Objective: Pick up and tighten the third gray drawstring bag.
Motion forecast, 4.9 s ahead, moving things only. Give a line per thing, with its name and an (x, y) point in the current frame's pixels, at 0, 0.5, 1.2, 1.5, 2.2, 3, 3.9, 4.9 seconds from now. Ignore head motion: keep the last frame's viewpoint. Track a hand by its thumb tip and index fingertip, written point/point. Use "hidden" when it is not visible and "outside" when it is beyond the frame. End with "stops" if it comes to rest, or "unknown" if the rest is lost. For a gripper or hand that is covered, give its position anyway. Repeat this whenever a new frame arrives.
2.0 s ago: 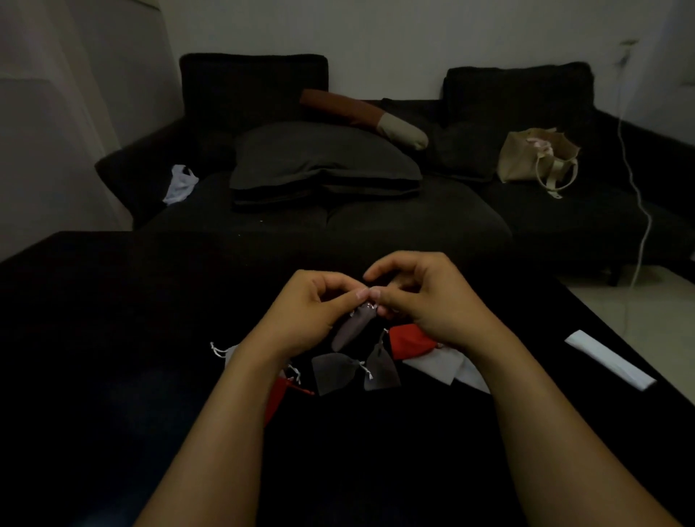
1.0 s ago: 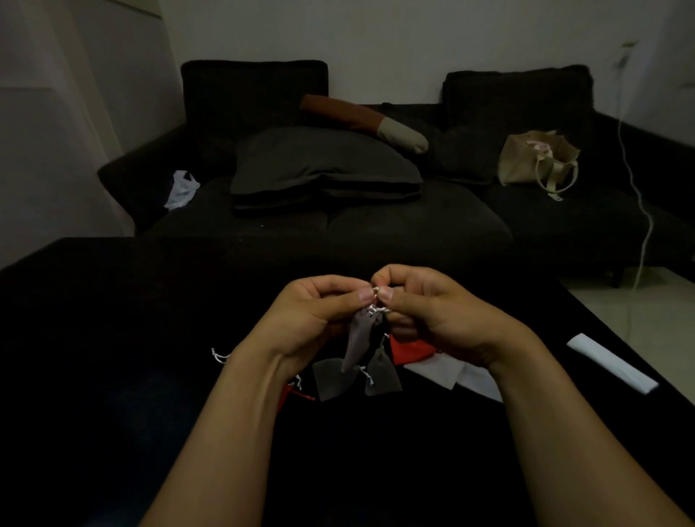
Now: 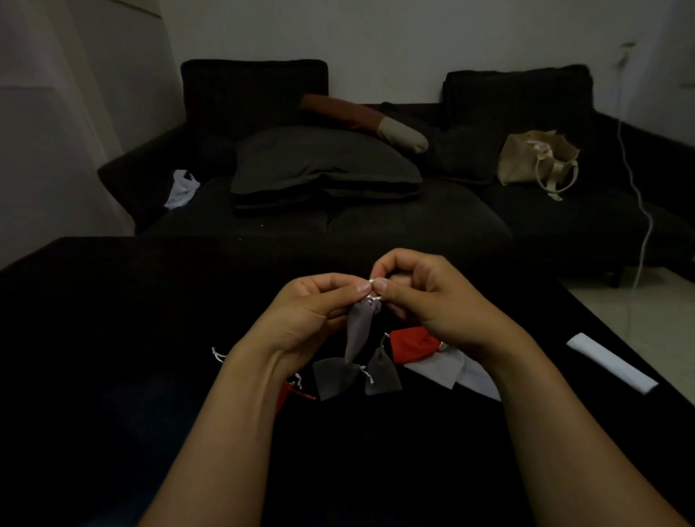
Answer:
small dark gray drawstring bag: (359, 329) (348, 320) (380, 346) (381, 324) (377, 318) (364, 318) (366, 320) (376, 322)
left hand: (367, 290)/(374, 291) (355, 282)/(348, 259) (381, 319)/(386, 280) (373, 284)/(369, 249) (371, 278)/(379, 276) (365, 274)/(371, 271) (363, 276)/(370, 269) (371, 280)/(376, 275)
right hand: (374, 283)/(370, 288) (382, 293)/(376, 294) (376, 296)/(370, 292) (377, 275)/(374, 277) (382, 282)/(379, 279) (379, 284)/(370, 279) (377, 284)/(374, 259) (377, 290)/(381, 260)

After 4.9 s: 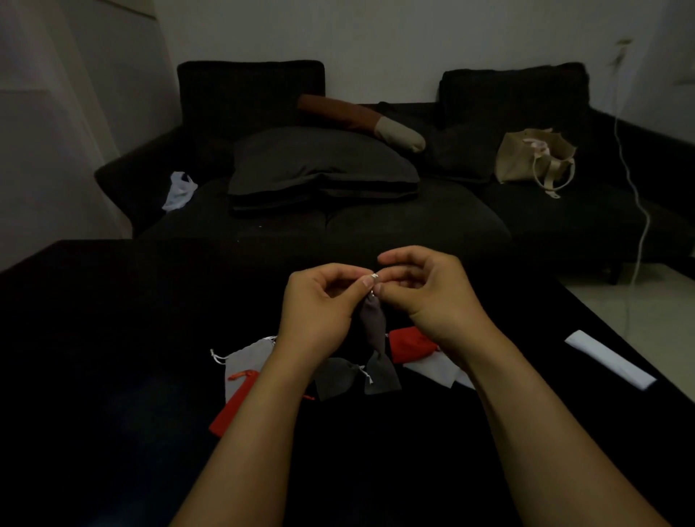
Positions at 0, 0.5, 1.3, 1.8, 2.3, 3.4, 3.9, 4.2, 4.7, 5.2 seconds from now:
small dark gray drawstring bag: (374, 322) (381, 319) (381, 322) (381, 324) (382, 322) (378, 315) (396, 317) (374, 306) (364, 295) (363, 298)
left hand: (369, 280)/(373, 275) (370, 276)/(375, 272) (366, 278)/(372, 275) (365, 281)/(373, 277) (365, 280)/(373, 276) (370, 279)/(375, 263) (382, 283)/(385, 264) (363, 262)/(371, 260) (333, 254)/(349, 257) (327, 263)/(341, 264)
right hand: (375, 290)/(378, 260) (376, 284)/(381, 258) (375, 287)/(377, 256) (372, 287)/(377, 251) (374, 284)/(378, 251) (378, 273)/(369, 276) (381, 279)/(367, 280) (376, 271)/(366, 268) (380, 264)/(372, 262) (378, 262)/(367, 265)

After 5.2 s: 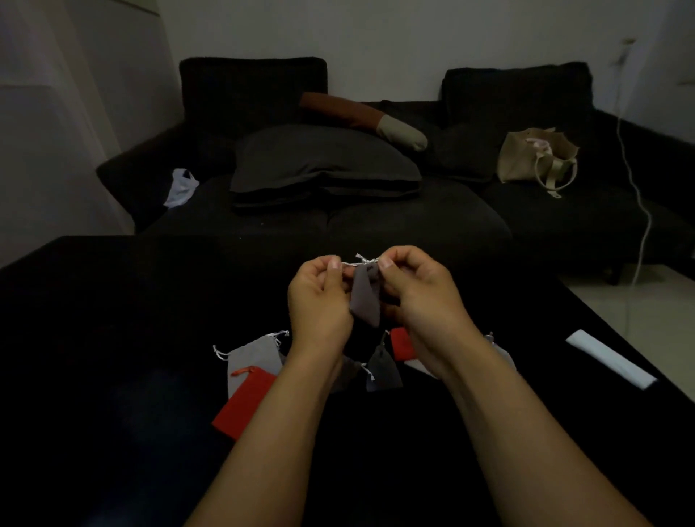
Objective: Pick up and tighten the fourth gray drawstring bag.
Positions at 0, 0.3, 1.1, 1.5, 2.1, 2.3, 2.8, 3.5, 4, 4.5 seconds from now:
small dark gray drawstring bag: (366, 296) (396, 341) (428, 368) stops
small dark gray drawstring bag: hidden hidden hidden hidden (273, 358) (276, 358) (290, 350) (316, 299) (349, 289) (390, 298)
flat red drawstring bag: (243, 403) (243, 403) (253, 420) (259, 407) (237, 424) (237, 426) (214, 422) (186, 419) stops
flat light gray drawstring bag: (254, 356) (254, 356) (272, 373) (271, 360) (254, 363) (260, 365) (252, 355) (237, 371) stops
left hand: (331, 261)/(344, 262) (356, 299)/(350, 294) (272, 359)/(279, 339) (261, 413)/(269, 354) (275, 389)/(272, 345) (279, 382)/(278, 340) (262, 364)/(249, 320) (307, 289)/(318, 278) (296, 262)/(334, 262) (345, 250)/(371, 287)
right hand: (381, 260)/(371, 263) (374, 315)/(376, 313) (271, 395)/(283, 370) (284, 372)/(299, 376) (274, 365)/(277, 361) (275, 376)/(275, 373) (299, 342)/(291, 334) (330, 290)/(321, 289) (400, 247)/(392, 264) (433, 243)/(427, 267)

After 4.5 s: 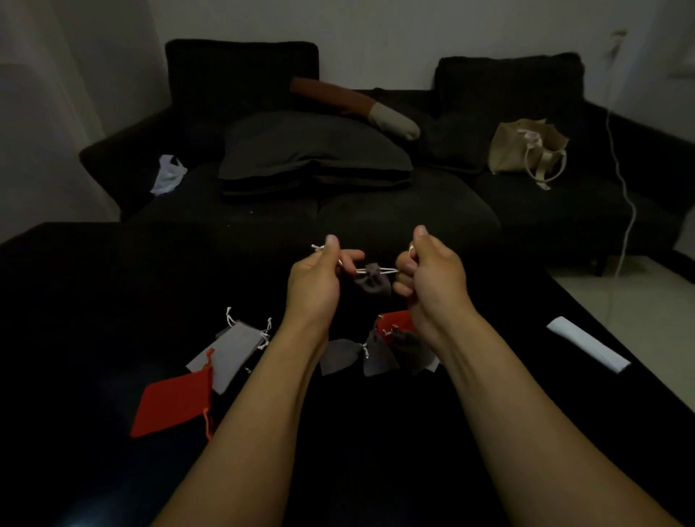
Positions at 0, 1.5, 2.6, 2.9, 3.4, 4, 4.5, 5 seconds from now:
small dark gray drawstring bag: (374, 281) (370, 335) (365, 345) (373, 341) (376, 330) (376, 318) (377, 319) (358, 312)
left hand: (329, 234)/(353, 270) (378, 297)/(390, 290) (378, 294)/(391, 293) (375, 290)/(376, 308) (366, 272)/(381, 293) (365, 273)/(367, 269) (367, 277)/(362, 260) (357, 266)/(360, 258)
right hand: (417, 228)/(410, 251) (369, 259)/(359, 257) (367, 272)/(365, 266) (357, 271)/(361, 273) (374, 263)/(374, 278) (372, 280)/(363, 276) (371, 282)/(372, 279) (367, 269)/(359, 259)

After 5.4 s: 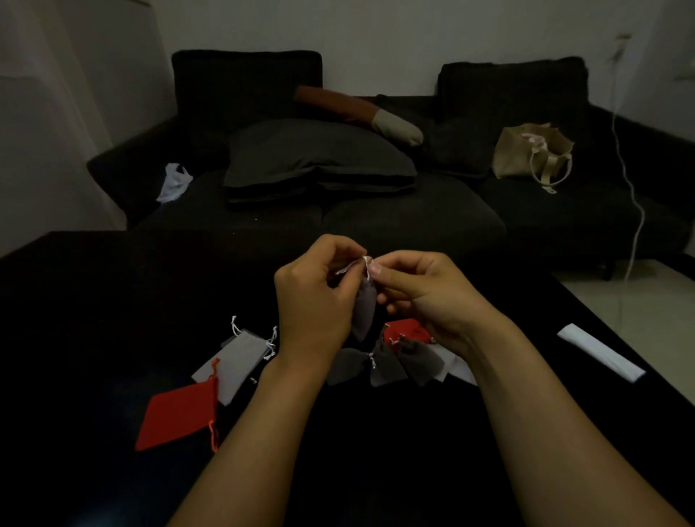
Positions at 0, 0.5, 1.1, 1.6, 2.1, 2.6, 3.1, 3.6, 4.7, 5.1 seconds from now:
small dark gray drawstring bag: (364, 310) (378, 276) (377, 303) (374, 319) (369, 313) (355, 331) (350, 354) (350, 328) (359, 326) (359, 328)
left hand: (361, 259)/(360, 251) (357, 271)/(374, 282) (359, 267)/(376, 292) (365, 267)/(363, 296) (354, 264)/(372, 274) (364, 290)/(373, 287) (363, 309)/(368, 312) (364, 285)/(376, 295) (365, 290)/(371, 296) (365, 289)/(380, 294)
right hand: (370, 269)/(361, 274) (411, 235)/(414, 253) (386, 247)/(400, 265) (373, 274)/(367, 297) (378, 284)/(380, 295) (370, 293)/(367, 284) (363, 312)/(359, 306) (371, 285)/(373, 291) (372, 279)/(366, 286) (371, 275)/(364, 281)

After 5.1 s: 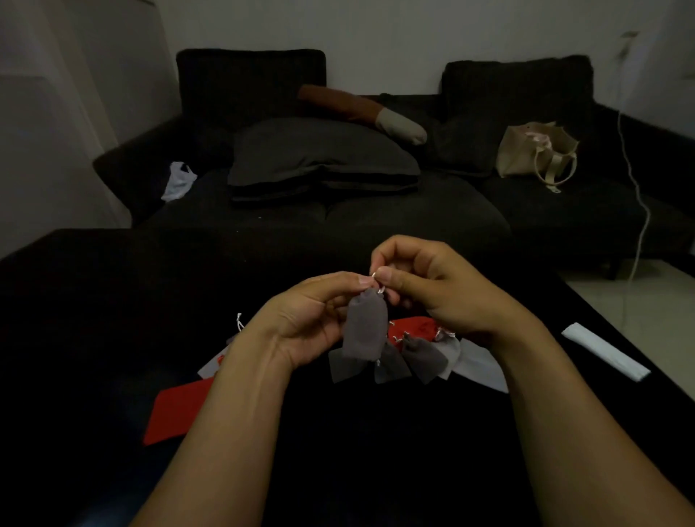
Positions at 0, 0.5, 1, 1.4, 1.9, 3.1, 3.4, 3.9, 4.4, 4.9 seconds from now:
small dark gray drawstring bag: (365, 325) (356, 311) (369, 312) (366, 308) (393, 353) (403, 320) (393, 308) (387, 309) (386, 301) (386, 300)
left hand: (370, 286)/(386, 290) (368, 269)/(385, 275) (364, 271)/(373, 271) (360, 275)/(349, 263) (389, 316)/(383, 282) (398, 285)/(396, 259) (385, 269)/(388, 251) (382, 269)/(388, 256) (370, 259)/(382, 252) (370, 259)/(382, 250)
right hand: (376, 272)/(370, 278) (375, 267)/(361, 260) (376, 261)/(367, 260) (382, 274)/(373, 272) (374, 300)/(368, 293) (394, 274)/(392, 271) (392, 266)/(386, 247) (395, 266)/(393, 248) (381, 256)/(380, 244) (382, 258)/(381, 245)

